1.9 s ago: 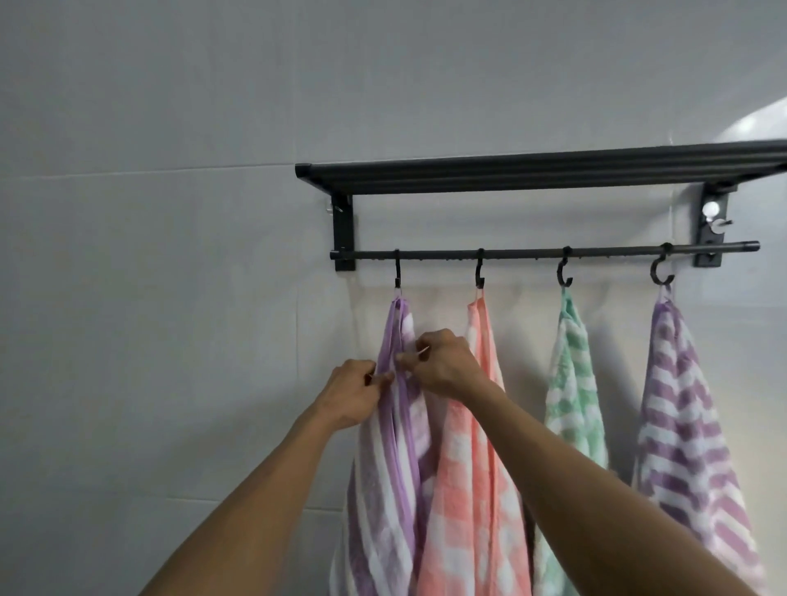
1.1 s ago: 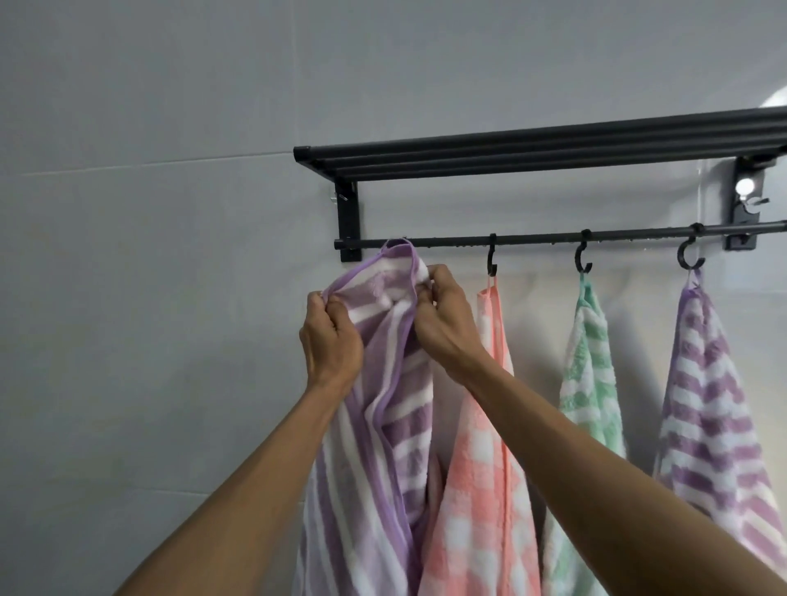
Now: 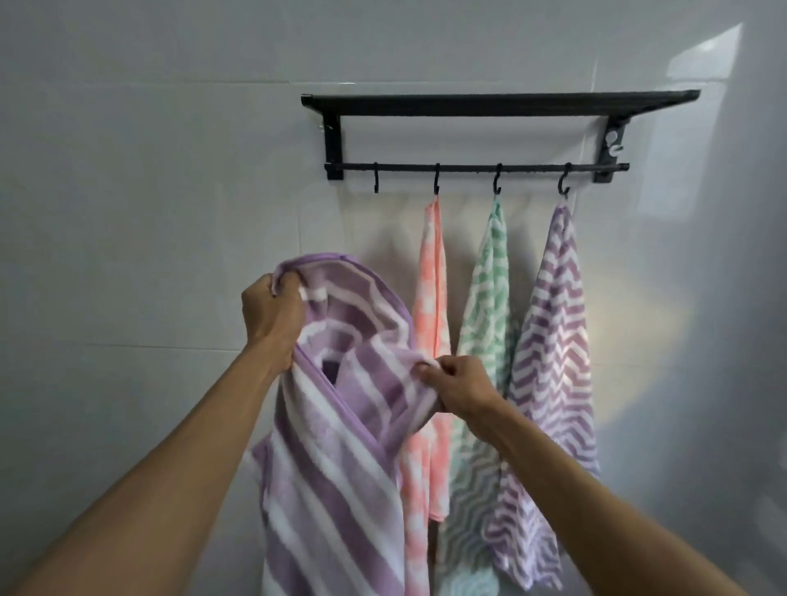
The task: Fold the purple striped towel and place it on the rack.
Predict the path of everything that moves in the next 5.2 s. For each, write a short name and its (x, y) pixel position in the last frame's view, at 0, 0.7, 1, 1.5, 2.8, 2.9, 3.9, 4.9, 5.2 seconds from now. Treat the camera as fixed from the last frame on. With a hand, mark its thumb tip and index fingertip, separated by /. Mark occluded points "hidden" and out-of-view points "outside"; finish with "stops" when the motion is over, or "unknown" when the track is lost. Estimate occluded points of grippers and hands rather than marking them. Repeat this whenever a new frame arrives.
purple striped towel: (342, 442) (534, 463) (521, 445) (621, 471) (541, 444) (543, 454) (534, 456) (547, 456) (554, 456)
left hand: (289, 275)/(293, 292) (510, 337)/(516, 339) (477, 284)/(486, 296) (567, 387)/(547, 367) (510, 326)/(498, 349) (543, 318)/(526, 339) (491, 358)/(482, 368) (453, 367)/(459, 381) (491, 363)/(463, 386)
right hand: (418, 369)/(425, 385) (516, 307)/(520, 316) (607, 437)/(611, 438) (629, 289)/(628, 300) (579, 328)/(580, 312) (560, 348)/(561, 342) (590, 317)/(577, 319) (600, 343)/(605, 359) (616, 341)/(626, 357)

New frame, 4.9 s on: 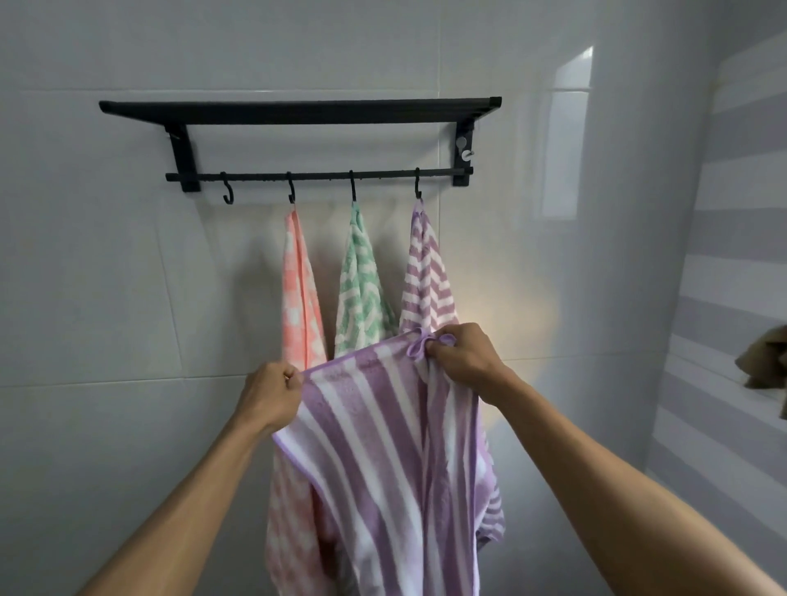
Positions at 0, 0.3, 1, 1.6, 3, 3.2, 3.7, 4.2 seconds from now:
purple striped towel: (391, 461) (396, 460) (396, 474) (382, 477) (326, 469) (323, 469) (324, 457) (343, 447)
left hand: (291, 380)/(296, 394) (326, 371)/(292, 399) (362, 345)/(370, 342) (352, 351)/(352, 342) (184, 351)/(205, 335) (190, 336)/(210, 318) (209, 359)/(209, 379) (250, 409)/(252, 424)
right hand: (428, 342)/(433, 357) (446, 338)/(452, 354) (396, 360)/(383, 343) (359, 349)/(380, 368) (440, 302)/(430, 301) (446, 301)/(440, 296) (404, 297)/(414, 297) (401, 407)/(419, 398)

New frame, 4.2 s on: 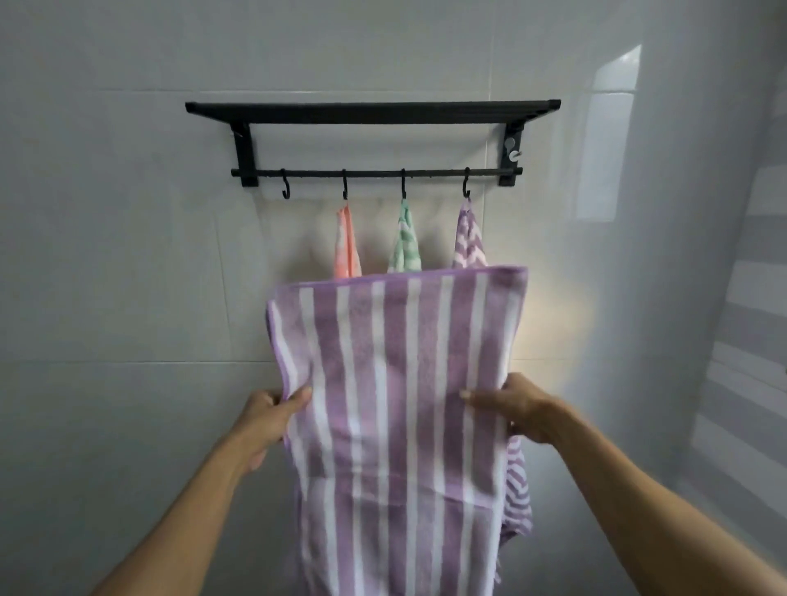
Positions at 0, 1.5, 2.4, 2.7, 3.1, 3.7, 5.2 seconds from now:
purple striped towel: (398, 430) (416, 504) (397, 514) (399, 508) (399, 499) (393, 519) (391, 511)
left hand: (311, 390)/(312, 404) (332, 423)/(327, 423) (293, 381)/(260, 382) (293, 363)/(269, 341) (303, 387)/(288, 353) (304, 390)/(286, 388) (290, 409)/(264, 393)
right hand: (457, 395)/(469, 389) (504, 407)/(497, 411) (486, 367)/(493, 379) (490, 348)/(509, 337) (503, 370)/(495, 346) (497, 383)/(495, 372) (478, 409)/(480, 415)

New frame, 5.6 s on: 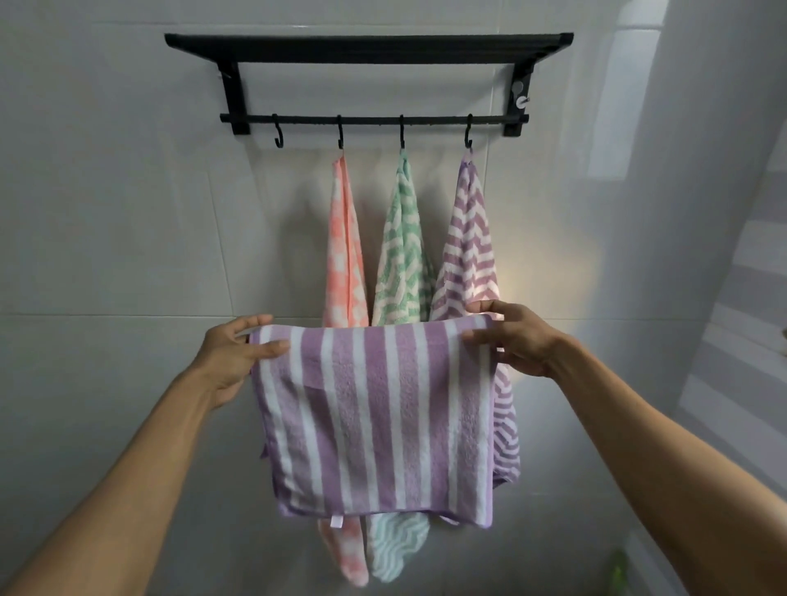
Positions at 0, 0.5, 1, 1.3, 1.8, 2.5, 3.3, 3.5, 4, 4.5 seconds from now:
purple striped towel: (379, 420) (377, 446) (365, 373) (366, 406) (371, 437) (352, 304) (341, 375) (331, 391) (307, 387) (330, 330)
left hand: (286, 351)/(274, 323) (286, 391)/(281, 345) (280, 309)/(272, 296) (273, 328)/(270, 349) (286, 389)/(283, 392) (206, 257)/(218, 265) (222, 326)/(240, 349) (210, 325)/(238, 366) (197, 340)/(214, 357) (215, 303)/(214, 322)
right hand: (466, 336)/(464, 319) (472, 363)/(466, 338) (472, 311)/(469, 294) (461, 361)/(450, 374) (462, 381)/(446, 398) (477, 258)/(482, 246) (458, 338)/(460, 352) (432, 338)/(451, 353) (398, 350)/(407, 355) (455, 265)/(461, 289)

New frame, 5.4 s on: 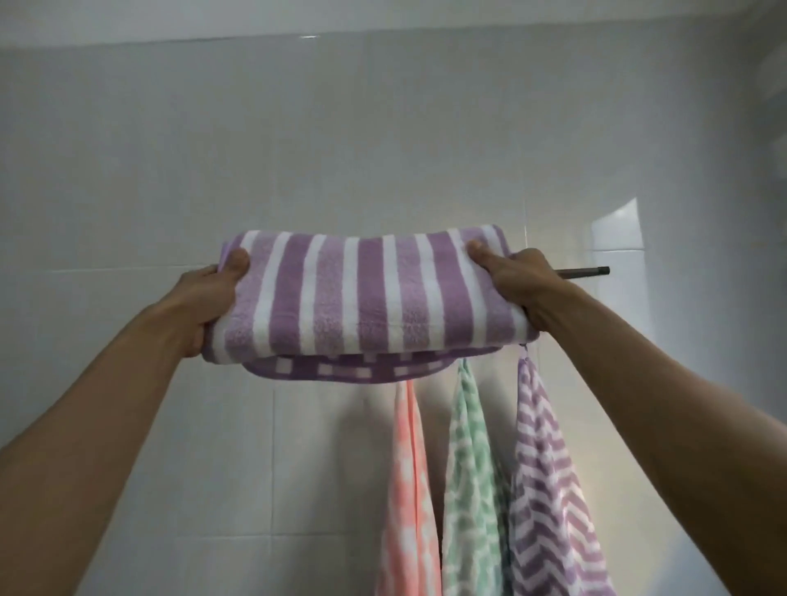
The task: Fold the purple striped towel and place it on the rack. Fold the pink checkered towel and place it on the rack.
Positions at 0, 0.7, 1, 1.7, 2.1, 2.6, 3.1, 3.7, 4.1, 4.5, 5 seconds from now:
purple striped towel: (369, 299) (347, 258) (347, 260) (343, 261) stops
pink checkered towel: (408, 510) (408, 510) (408, 510) (408, 510) (408, 510) (408, 510) (408, 510) (406, 457) (396, 442) (403, 450) (407, 548)
left hand: (248, 248)/(245, 270) (277, 241)/(267, 264) (278, 273)/(275, 272) (271, 241)/(268, 270) (277, 216)/(260, 227) (327, 284)/(328, 298) (386, 418)/(389, 423) (389, 399)/(387, 412) (363, 370)/(369, 379) (367, 353)/(372, 371) (355, 373)/(349, 390)
right hand: (471, 236)/(491, 268) (405, 237)/(427, 252) (428, 263)/(434, 267) (424, 232)/(435, 246) (408, 218)/(415, 231) (440, 300)/(438, 299) (453, 417)/(448, 421) (418, 384)/(412, 387) (434, 347)/(430, 352) (424, 339)/(420, 349) (474, 544)/(473, 542)

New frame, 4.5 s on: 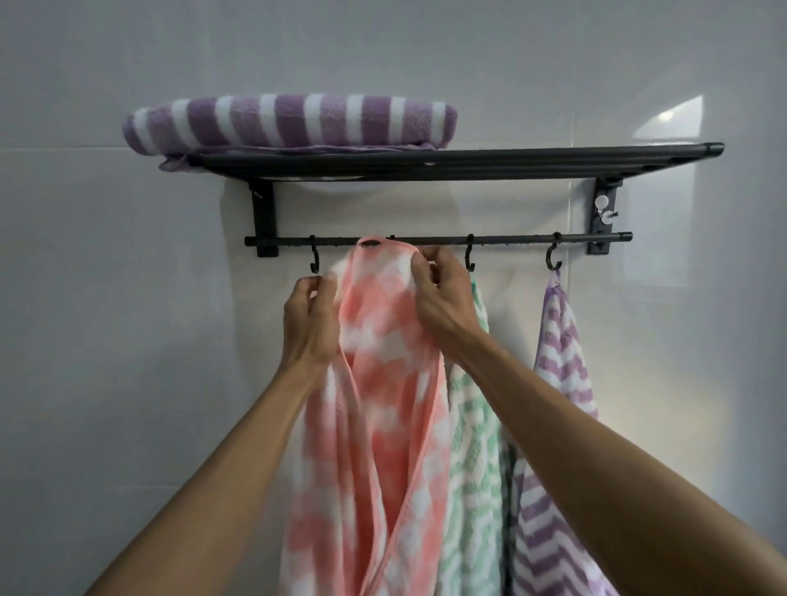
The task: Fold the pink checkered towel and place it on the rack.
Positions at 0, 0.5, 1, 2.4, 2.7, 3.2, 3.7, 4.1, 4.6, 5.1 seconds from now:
pink checkered towel: (373, 424) (354, 562) outside outside outside outside outside outside outside outside
left hand: (332, 270)/(339, 296) (300, 295)/(288, 323) outside/(312, 483) outside/(311, 526) (344, 507)/(356, 537) (413, 571)/outside (503, 522)/(507, 524) (384, 593)/outside (508, 528)/(493, 547) outside
right hand: (418, 253)/(412, 268) (474, 530)/(473, 527) (477, 494)/(477, 538) (310, 466)/(285, 460) (397, 461)/(398, 408) (636, 312)/(636, 340) (478, 575)/(460, 498) (606, 440)/(610, 495) (501, 579)/(488, 560) (627, 480)/(606, 499)

